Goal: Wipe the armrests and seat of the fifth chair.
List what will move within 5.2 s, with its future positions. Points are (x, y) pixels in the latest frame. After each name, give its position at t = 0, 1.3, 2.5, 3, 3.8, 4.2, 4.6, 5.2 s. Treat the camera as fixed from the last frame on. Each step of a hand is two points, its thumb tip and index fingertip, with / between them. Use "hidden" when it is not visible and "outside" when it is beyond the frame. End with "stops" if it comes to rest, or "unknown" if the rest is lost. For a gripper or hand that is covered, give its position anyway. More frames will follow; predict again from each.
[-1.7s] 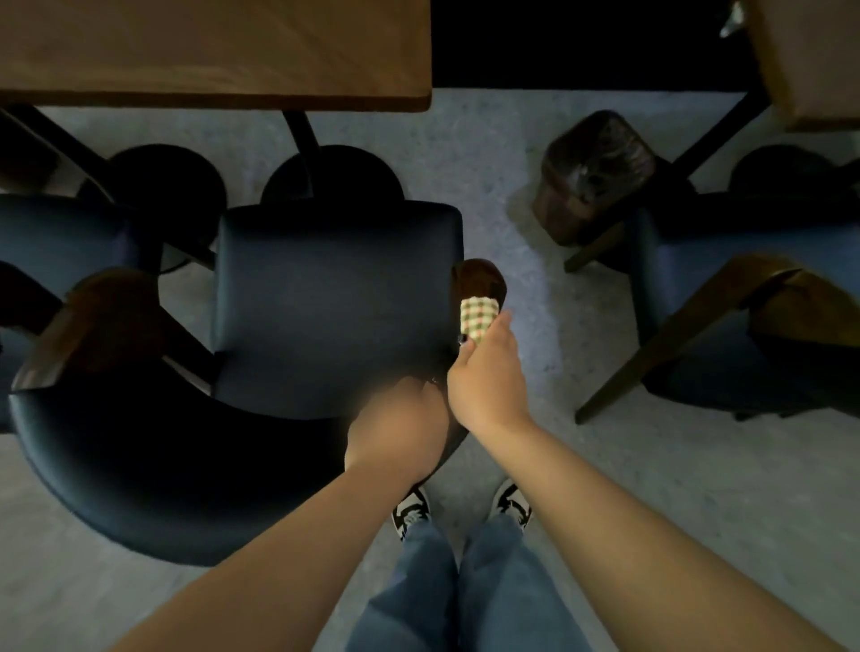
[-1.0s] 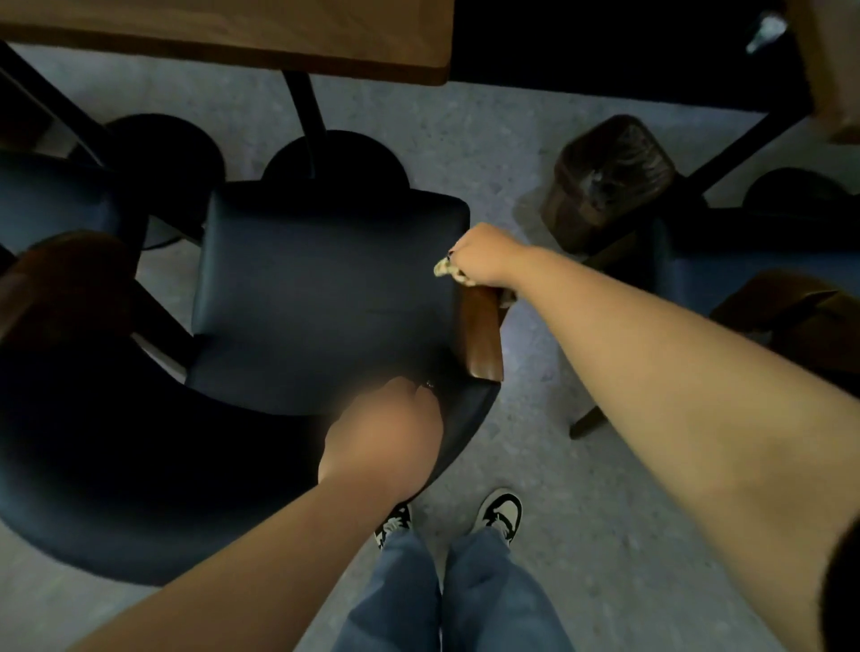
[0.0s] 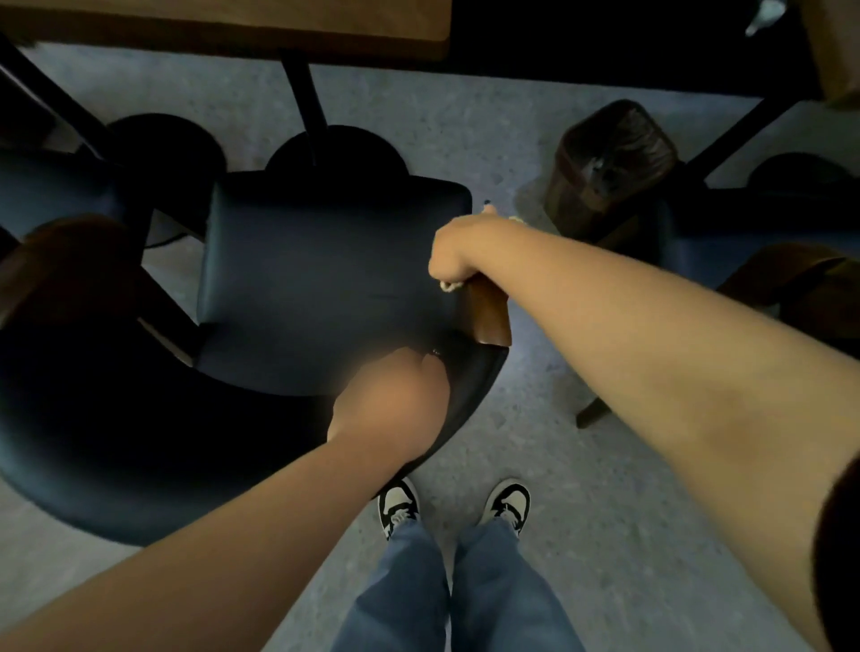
green and beige checkered cloth: (450, 285) (487, 337) (374, 424) (353, 433) outside (88, 402) (106, 449) (333, 438)
left hand: (423, 348)/(425, 380) (415, 347)/(426, 353) (192, 465)/(234, 440) (172, 435)/(188, 438) outside (24, 285)/(50, 278) (13, 289)/(9, 268) (111, 386)/(61, 322)
right hand: (450, 268)/(455, 262) (498, 317)/(479, 305) (338, 458)/(366, 392) (296, 441)/(330, 447) outside/(44, 333) (56, 448)/(35, 402) (72, 501)/(80, 440) (319, 493)/(293, 446)

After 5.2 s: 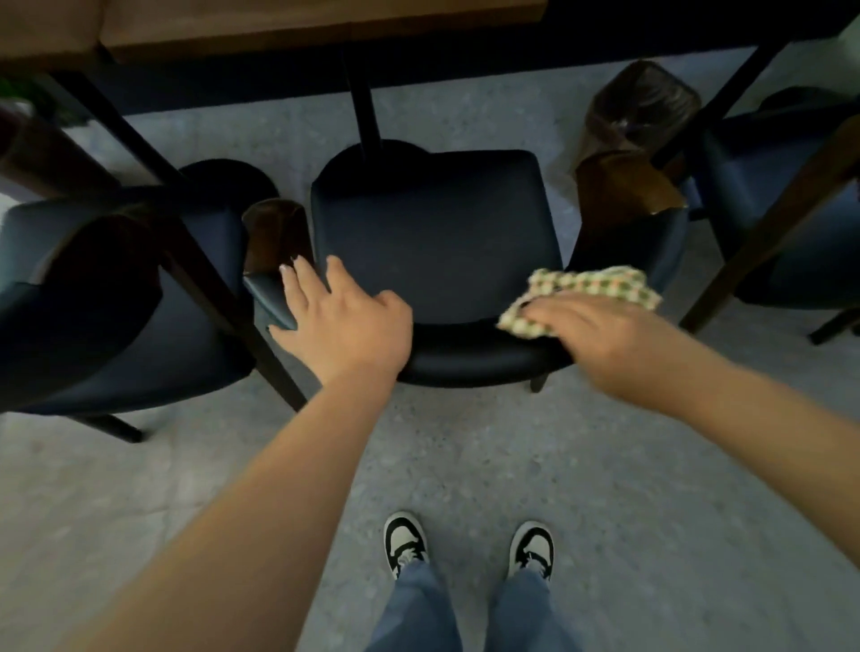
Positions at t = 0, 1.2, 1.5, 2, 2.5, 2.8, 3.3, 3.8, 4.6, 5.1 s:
green and beige checkered cloth: (580, 288) (420, 185) (336, 276) (331, 280) (324, 266) (314, 243) (363, 266) (326, 272) (377, 304) (340, 282)
left hand: (378, 291)/(326, 250) (303, 255)/(254, 215) (263, 209)/(231, 203) stops
right hand: (580, 333)/(536, 312) (437, 153)/(432, 145) (331, 240)/(332, 277) (345, 284)/(332, 293) (337, 259)/(331, 272) (322, 253)/(315, 268) (373, 259)/(365, 274) (345, 267)/(329, 256) (377, 297)/(383, 314) (365, 299)/(329, 291)

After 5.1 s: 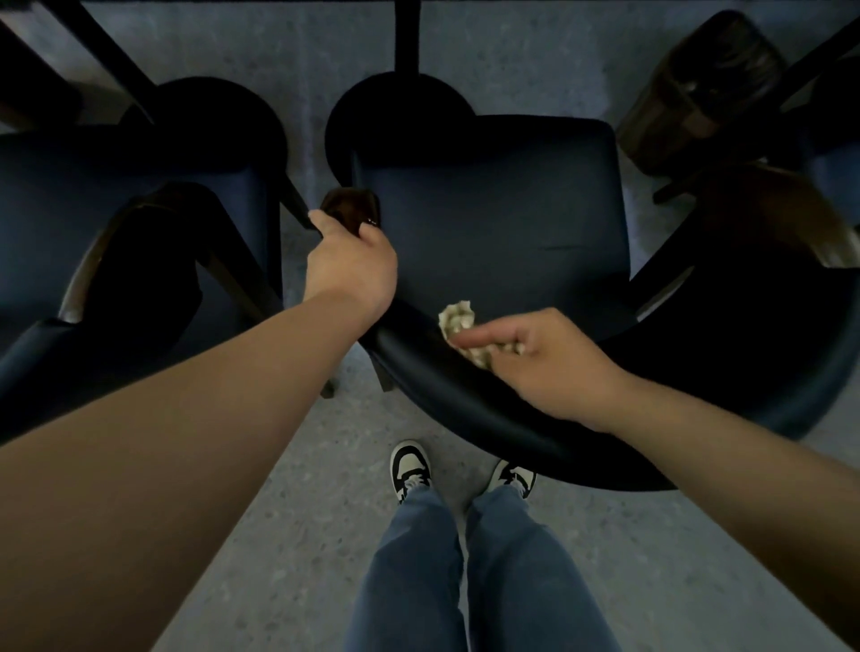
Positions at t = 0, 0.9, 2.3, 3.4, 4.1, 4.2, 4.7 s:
green and beige checkered cloth: (462, 329) (584, 351) (536, 377) (660, 310) (646, 297) (610, 321) (475, 328)
left hand: (355, 219)/(300, 201) (408, 313)/(320, 291) (463, 322)/(414, 243) (487, 316)/(483, 301) (490, 321)/(488, 307) (492, 318)/(489, 297) (505, 306)/(492, 282)
right hand: (493, 353)/(450, 340) (588, 335)/(572, 342) (568, 387)/(528, 377) (665, 311)/(646, 304) (649, 301)/(646, 295) (622, 321)/(610, 320) (475, 339)/(456, 339)

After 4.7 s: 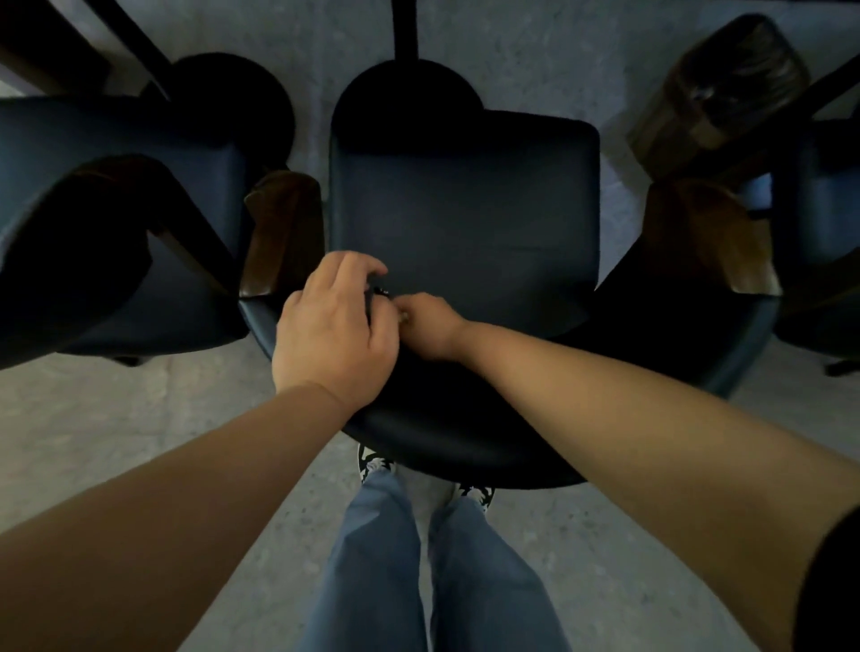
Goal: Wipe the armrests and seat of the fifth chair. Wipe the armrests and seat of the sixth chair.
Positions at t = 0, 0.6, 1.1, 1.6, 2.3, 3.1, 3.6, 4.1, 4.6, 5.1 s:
green and beige checkered cloth: (402, 317) (486, 344) (563, 338) (441, 373) (520, 361) outside hidden hidden hidden hidden
right hand: (398, 328)/(384, 326) (488, 339)/(491, 342) (588, 348)/(570, 346) (463, 378)/(411, 357) (537, 318)/(515, 293) unknown

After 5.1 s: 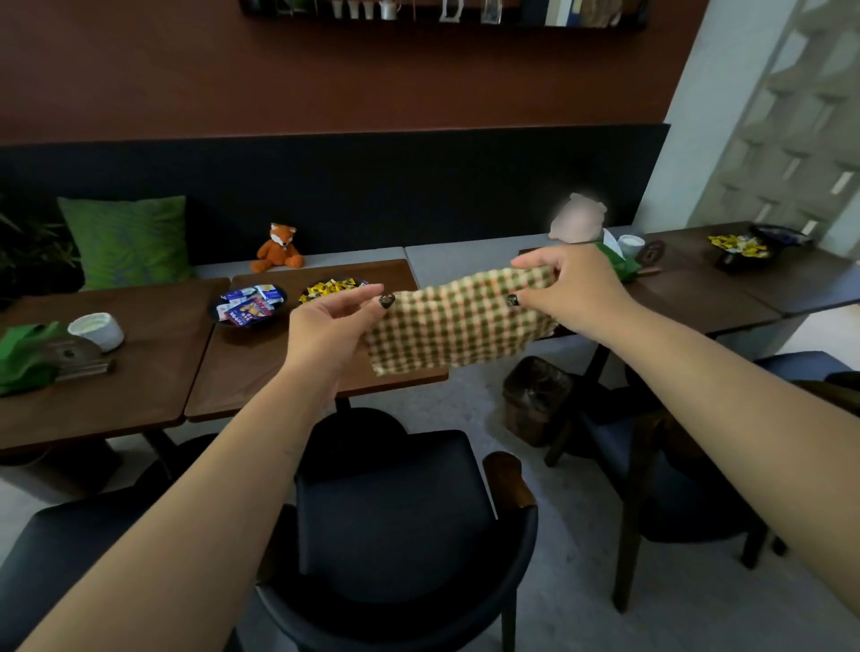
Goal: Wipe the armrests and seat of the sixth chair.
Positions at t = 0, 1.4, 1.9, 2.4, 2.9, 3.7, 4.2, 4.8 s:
green and beige checkered cloth: (460, 321) (366, 386) (280, 449) (263, 535) (290, 506) (257, 522) (289, 537) (272, 529)
left hand: (384, 303)/(382, 290) (334, 361)/(344, 351) (195, 477)/(208, 470) (242, 516)/(250, 518) (274, 529)/(292, 531) (251, 543)/(271, 544) (261, 537)/(274, 535) (233, 552)/(251, 549)
right hand: (517, 294)/(510, 260) (364, 372)/(386, 341) (289, 464)/(291, 460) (260, 534)/(288, 515) (282, 501)/(269, 514) (265, 507)/(258, 501) (291, 543)/(275, 560) (252, 587)/(263, 583)

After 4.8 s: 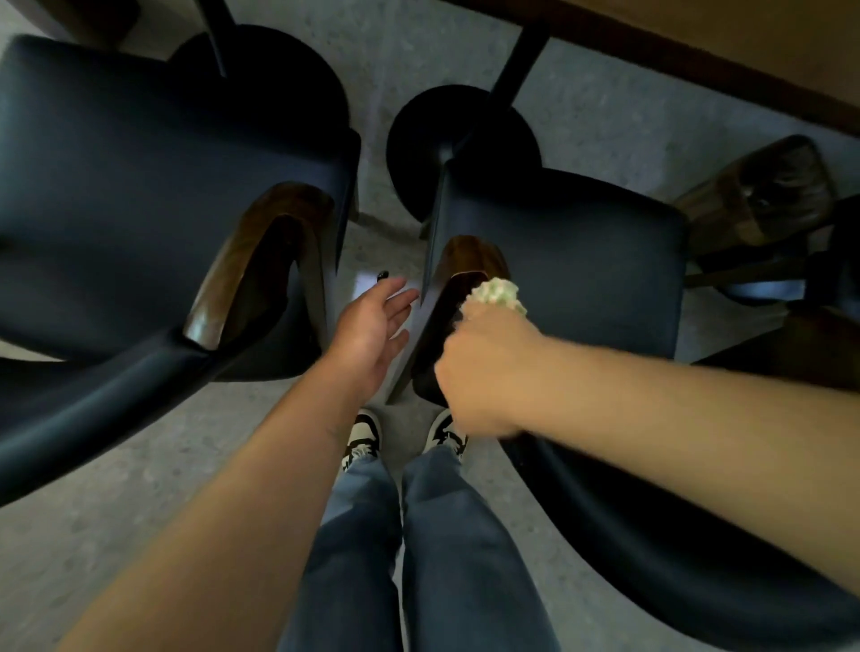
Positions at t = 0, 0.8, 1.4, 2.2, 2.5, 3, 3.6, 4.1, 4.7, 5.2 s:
green and beige checkered cloth: (494, 296) (481, 264) (472, 243) (570, 381) outside (838, 327) (857, 332) outside (852, 360) (842, 374)
left hand: (392, 283)/(406, 281) (354, 302)/(373, 299) (441, 245)/(445, 247) (532, 220)/(488, 173) (756, 282)/(708, 231) (835, 352)/(819, 356) (687, 348)/(674, 354) (693, 344)/(666, 351) (842, 316)/(791, 323) (851, 316)/(798, 327)
right hand: (460, 385)/(458, 369) (440, 323)/(430, 311) (468, 242)/(454, 248) (577, 348)/(547, 357) outside (853, 336)/(851, 310) (811, 387)/(777, 371) (818, 397)/(792, 392) (826, 337)/(826, 337) (827, 367)/(836, 374)

